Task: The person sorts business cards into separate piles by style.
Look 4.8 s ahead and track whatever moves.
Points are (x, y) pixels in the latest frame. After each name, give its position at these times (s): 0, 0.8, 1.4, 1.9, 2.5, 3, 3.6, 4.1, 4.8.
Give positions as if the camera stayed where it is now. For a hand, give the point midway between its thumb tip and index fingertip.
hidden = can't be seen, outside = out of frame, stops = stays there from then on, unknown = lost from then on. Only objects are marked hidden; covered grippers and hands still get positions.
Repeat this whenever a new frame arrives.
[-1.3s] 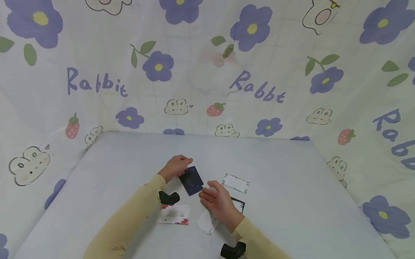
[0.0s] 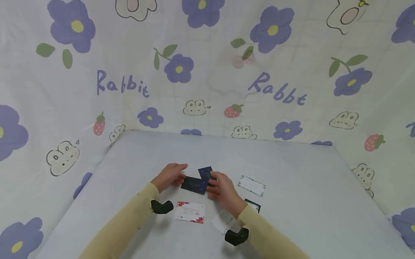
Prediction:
dark navy business card: (194, 186) (192, 185) (191, 185) (191, 185) (190, 184) (196, 191) (206, 210) (224, 218) (225, 218)
left hand: (190, 163) (190, 164) (190, 164) (189, 163) (187, 163) (188, 166) (196, 181) (212, 189) (215, 191)
right hand: (216, 168) (215, 168) (212, 167) (210, 168) (210, 168) (219, 175) (232, 189) (248, 191) (246, 191)

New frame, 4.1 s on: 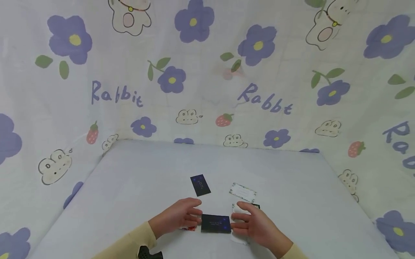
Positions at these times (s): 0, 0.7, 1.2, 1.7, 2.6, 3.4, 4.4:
left hand: (204, 195) (206, 197) (205, 196) (205, 197) (190, 176) (186, 177) (201, 159)
right hand: (239, 196) (237, 197) (236, 197) (236, 197) (246, 189) (240, 188) (220, 180)

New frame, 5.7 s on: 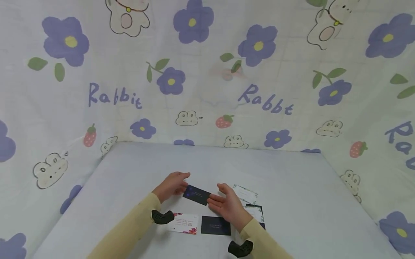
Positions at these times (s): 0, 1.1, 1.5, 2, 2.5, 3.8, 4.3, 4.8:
dark navy business card: (196, 195) (201, 201) (207, 205) (213, 210) (217, 213) (219, 227) stops
left hand: (192, 171) (189, 177) (193, 180) (197, 185) (200, 187) (202, 197) stops
right hand: (222, 181) (226, 182) (232, 183) (236, 187) (238, 189) (235, 201) stops

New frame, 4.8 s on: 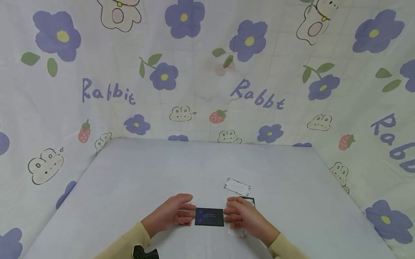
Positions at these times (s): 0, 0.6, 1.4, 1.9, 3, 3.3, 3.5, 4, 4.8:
dark navy business card: (209, 217) (219, 215) stops
dark navy business card: (252, 201) (252, 201) (252, 201) (252, 201) (252, 201) (256, 208) (256, 206) (267, 212) (266, 213)
white card with green leaf border: hidden (235, 206) (243, 206) (244, 205) (228, 195) (219, 192) stops
left hand: (196, 191) (207, 187) (236, 187) (242, 188) (229, 179) (245, 199) (252, 207) (255, 206) (247, 192)
right hand: (229, 195) (242, 193) (256, 196) (252, 197) (257, 188) (248, 179) (249, 181) (264, 189) (272, 192)

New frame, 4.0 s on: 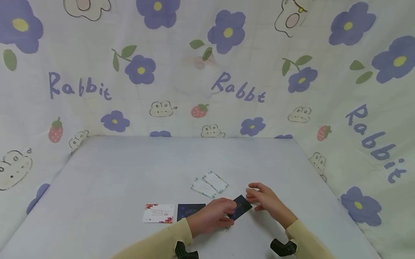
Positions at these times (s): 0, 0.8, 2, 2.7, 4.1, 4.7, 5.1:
dark navy business card: (239, 206) (239, 208) (232, 208) (195, 207) (175, 216) stops
left hand: (237, 199) (229, 186) (221, 183) (191, 183) (179, 190) stops
right hand: (246, 182) (254, 185) (250, 184) (224, 183) (209, 188) stops

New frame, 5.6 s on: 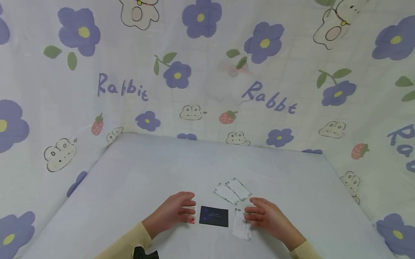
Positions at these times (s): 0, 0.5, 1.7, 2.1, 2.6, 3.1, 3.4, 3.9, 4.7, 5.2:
white card with green leaf corners: (242, 224) (242, 224) (242, 224) (242, 224) (244, 223) (250, 228) (257, 233) stops
left hand: (198, 189) (199, 189) (227, 200) (234, 210) (238, 214) (239, 210) (246, 207) stops
right hand: (250, 192) (266, 197) (271, 200) (265, 195) (249, 188) (261, 199) (271, 209) (276, 211) stops

